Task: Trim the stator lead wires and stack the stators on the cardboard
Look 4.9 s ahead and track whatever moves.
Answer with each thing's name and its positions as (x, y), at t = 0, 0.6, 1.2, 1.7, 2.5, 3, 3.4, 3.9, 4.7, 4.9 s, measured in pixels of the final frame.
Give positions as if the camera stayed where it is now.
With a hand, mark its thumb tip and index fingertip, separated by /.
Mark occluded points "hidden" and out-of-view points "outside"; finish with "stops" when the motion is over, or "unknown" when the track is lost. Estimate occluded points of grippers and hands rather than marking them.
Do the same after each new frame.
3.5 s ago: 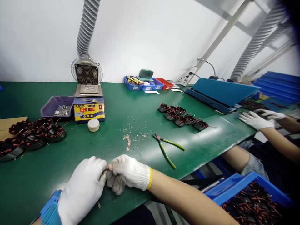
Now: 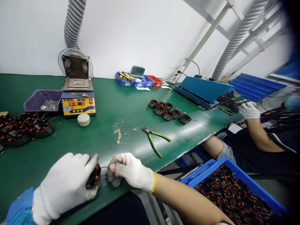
black stator with copper windings: (93, 177) (86, 162) (86, 165) (85, 163) (90, 160) (91, 160) (92, 164) stops
left hand: (91, 176)/(96, 159) (88, 154)/(81, 149) (89, 168)/(97, 153) (86, 165)/(92, 153) (95, 155)/(95, 162) (94, 156)/(95, 164) (96, 158)/(97, 164) stops
right hand: (108, 167)/(110, 175) (103, 177)/(105, 159) (104, 160)/(104, 158) (109, 148)/(106, 148) (101, 156)/(100, 155) (106, 158)/(100, 156) (100, 158)/(100, 163) (103, 162)/(101, 161) (102, 161)/(100, 164) (102, 163)/(102, 159)

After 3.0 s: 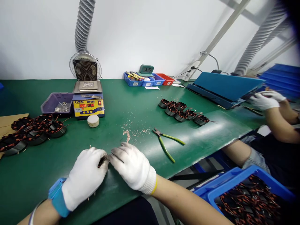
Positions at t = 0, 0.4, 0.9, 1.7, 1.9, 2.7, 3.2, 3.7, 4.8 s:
right hand: (115, 161)/(109, 158) (109, 160)/(109, 165) (112, 164)/(110, 163) (111, 163)/(109, 166) (111, 165)/(111, 161) (114, 167)/(110, 164) (112, 166)/(111, 160) (127, 149)/(126, 149) (112, 163)/(110, 165)

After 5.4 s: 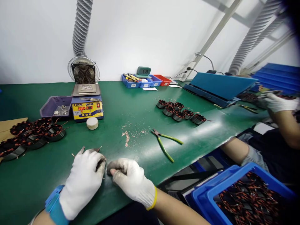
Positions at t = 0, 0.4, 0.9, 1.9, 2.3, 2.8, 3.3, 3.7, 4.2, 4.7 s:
right hand: (113, 172)/(106, 169) (114, 172)/(110, 163) (115, 173)/(110, 168) (114, 177)/(109, 174) (109, 165)/(107, 161) (110, 165)/(106, 160) (109, 164)/(107, 160) (108, 164)/(106, 168) (108, 165)/(107, 164) (111, 165)/(107, 162)

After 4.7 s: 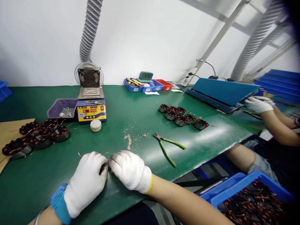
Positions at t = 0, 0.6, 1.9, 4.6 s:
black stator with copper windings: (103, 168) (97, 165) (102, 166) (105, 168)
left hand: (104, 163)/(106, 168) (100, 161)/(105, 155) (106, 161)/(106, 165) (107, 168)/(105, 169)
right hand: (113, 167)/(110, 164) (122, 161)/(123, 164) (112, 166)/(111, 168) (118, 168)/(110, 168)

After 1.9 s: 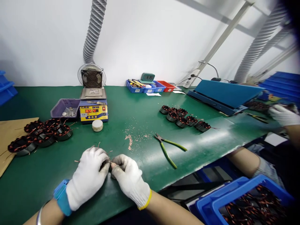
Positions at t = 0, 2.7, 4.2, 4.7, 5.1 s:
green-handled wire cutters: (167, 146) (167, 146) (166, 145) (156, 154) (143, 163)
left hand: (107, 160)/(107, 164) (108, 167)/(106, 168) (103, 156)/(102, 162) (104, 159)/(104, 160) (106, 160)/(104, 161)
right hand: (113, 166)/(111, 168) (119, 168)/(111, 167) (173, 161)/(174, 141) unknown

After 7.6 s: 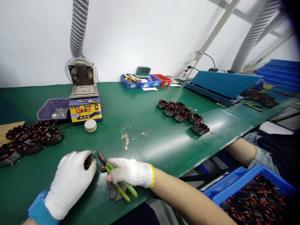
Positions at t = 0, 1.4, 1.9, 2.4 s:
black stator with copper windings: (88, 162) (86, 170) hidden hidden
green-handled wire cutters: (114, 175) (122, 181) (128, 169) (134, 158)
left hand: (92, 157)/(92, 157) (87, 169)/(87, 168) unknown
right hand: (108, 183)/(104, 173) (120, 188)/(111, 172) unknown

